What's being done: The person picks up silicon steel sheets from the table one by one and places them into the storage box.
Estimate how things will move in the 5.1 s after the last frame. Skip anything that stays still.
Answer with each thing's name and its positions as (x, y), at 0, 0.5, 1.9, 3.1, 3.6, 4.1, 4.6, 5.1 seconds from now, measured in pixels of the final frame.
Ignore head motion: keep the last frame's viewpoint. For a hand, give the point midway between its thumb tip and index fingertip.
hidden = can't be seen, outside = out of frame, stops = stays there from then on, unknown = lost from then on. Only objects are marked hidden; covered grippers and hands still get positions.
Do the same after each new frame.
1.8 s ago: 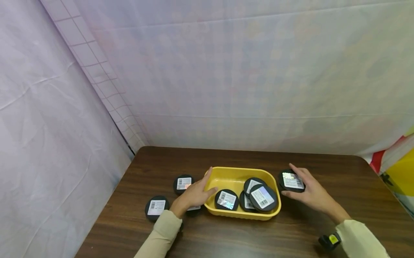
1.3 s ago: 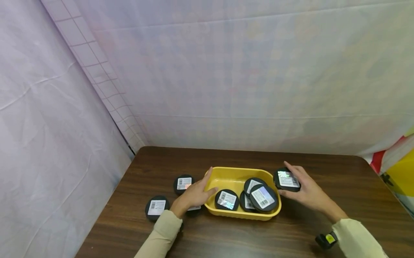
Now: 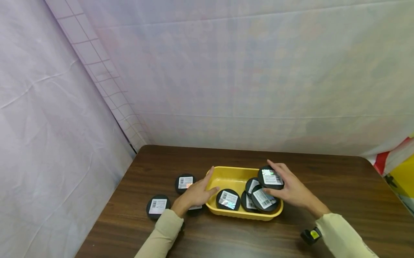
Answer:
black round silicon steel sheet with white label: (271, 178) (259, 180) (241, 191) (238, 194) (235, 198) stops
right hand: (269, 173) (257, 176) (240, 188) (236, 190) (236, 190) (242, 184) (256, 175) (271, 171)

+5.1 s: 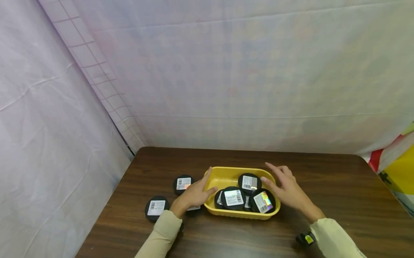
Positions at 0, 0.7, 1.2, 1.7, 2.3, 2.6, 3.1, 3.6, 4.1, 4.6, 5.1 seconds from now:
left hand: (220, 175) (220, 175) (220, 175) (220, 175) (220, 175) (219, 174) (211, 173) (196, 177) (179, 185) (168, 196) (166, 202)

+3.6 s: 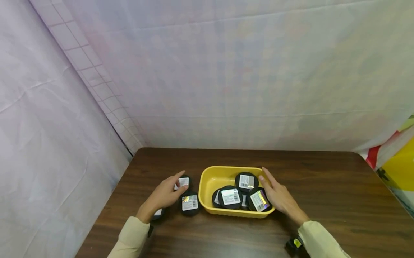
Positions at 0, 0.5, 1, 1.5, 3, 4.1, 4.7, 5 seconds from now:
black round silicon steel sheet with white label: (157, 214) (157, 214) (157, 214) (157, 214) (157, 205) (157, 204) (155, 201) (155, 199)
left hand: (193, 177) (177, 185) (166, 196) (164, 202) (169, 201) (169, 201) (166, 199) (166, 196)

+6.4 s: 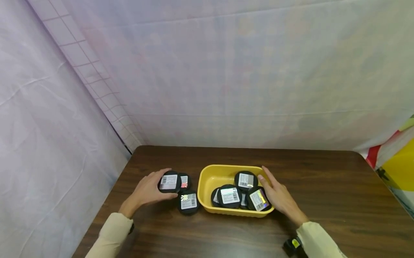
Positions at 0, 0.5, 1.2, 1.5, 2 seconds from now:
black round silicon steel sheet with white label: (169, 182) (182, 180) (197, 178) (204, 178) (209, 178)
left hand: (181, 180) (193, 177) (208, 175) (215, 176) (219, 176)

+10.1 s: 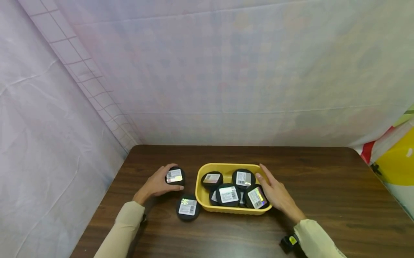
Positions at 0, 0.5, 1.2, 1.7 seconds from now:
black round silicon steel sheet with white label: (175, 176) (177, 175) (186, 172) (194, 172)
left hand: (187, 174) (189, 173) (197, 170) (205, 170)

